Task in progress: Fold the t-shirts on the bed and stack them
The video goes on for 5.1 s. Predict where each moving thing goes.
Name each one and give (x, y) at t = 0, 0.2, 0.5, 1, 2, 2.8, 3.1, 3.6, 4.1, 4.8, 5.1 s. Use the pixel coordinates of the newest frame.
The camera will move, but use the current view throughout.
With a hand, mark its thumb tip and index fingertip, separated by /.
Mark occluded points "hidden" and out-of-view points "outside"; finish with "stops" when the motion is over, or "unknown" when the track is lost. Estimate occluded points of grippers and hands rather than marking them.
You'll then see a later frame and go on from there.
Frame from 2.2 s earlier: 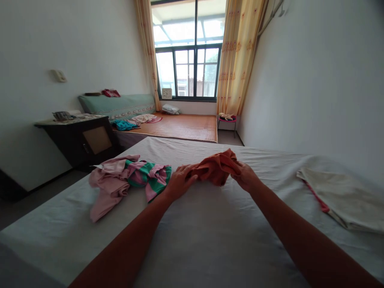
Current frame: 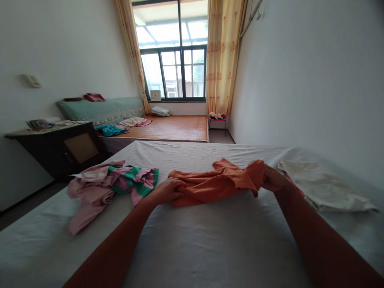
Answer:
orange t-shirt: (216, 183) (223, 183) (216, 165) (232, 158) (213, 190) (212, 191) (213, 189) (214, 191) (212, 188) (215, 180) (211, 174)
left hand: (182, 194)/(185, 189) (180, 192)/(182, 189) (185, 150)/(183, 148) (175, 160)/(175, 158) (198, 191)/(203, 184) (186, 180)/(189, 177) (183, 178)/(186, 176) (179, 177)/(184, 175) (177, 194)/(179, 194) (176, 180)/(177, 180) (177, 174)/(177, 169)
right hand: (258, 167)/(262, 176) (266, 162)/(263, 167) (250, 143)/(251, 144) (279, 158)/(272, 157) (229, 167)/(227, 167) (237, 168)/(232, 167) (230, 154)/(232, 146) (228, 151)/(227, 151) (254, 179)/(249, 178) (254, 181)/(251, 181) (251, 173)/(250, 174)

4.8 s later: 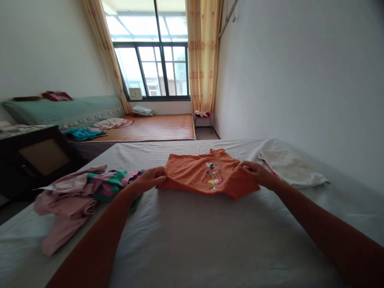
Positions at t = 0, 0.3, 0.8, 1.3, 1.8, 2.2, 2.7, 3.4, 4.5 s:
left hand: (167, 179)/(168, 179) (167, 173)/(166, 168) (167, 180)/(172, 178) (188, 178)/(191, 178) (219, 170)/(220, 166) (217, 169)/(216, 163) (211, 170)/(217, 173) (217, 170)/(219, 170) (201, 171)/(198, 164)
right hand: (240, 171)/(237, 172) (237, 165)/(236, 165) (250, 187)/(247, 187) (235, 170)/(233, 167) (236, 168)/(236, 166) (235, 170)/(232, 166) (246, 170)/(240, 172) (236, 169)/(236, 171) (226, 183)/(224, 171)

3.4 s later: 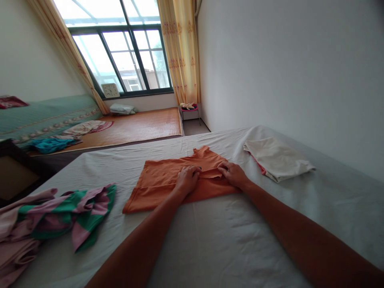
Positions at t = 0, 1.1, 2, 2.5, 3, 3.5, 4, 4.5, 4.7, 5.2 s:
orange t-shirt: (182, 180) (183, 180) (185, 182) (183, 188) stops
left hand: (198, 173)/(201, 172) (180, 177)/(178, 168) (146, 164)/(149, 164) (135, 187)/(143, 187) (136, 186)/(148, 180) (202, 181)/(202, 168) (200, 178)/(205, 171) (185, 177)/(188, 174) (172, 176)/(173, 171) (170, 178)/(168, 171)
right hand: (219, 169)/(219, 171) (208, 188)/(207, 173) (204, 147)/(205, 148) (217, 179)/(214, 182) (217, 185)/(214, 184) (216, 168)/(213, 169) (216, 171)/(211, 166) (209, 182)/(208, 170) (214, 178)/(214, 168) (207, 190)/(198, 178)

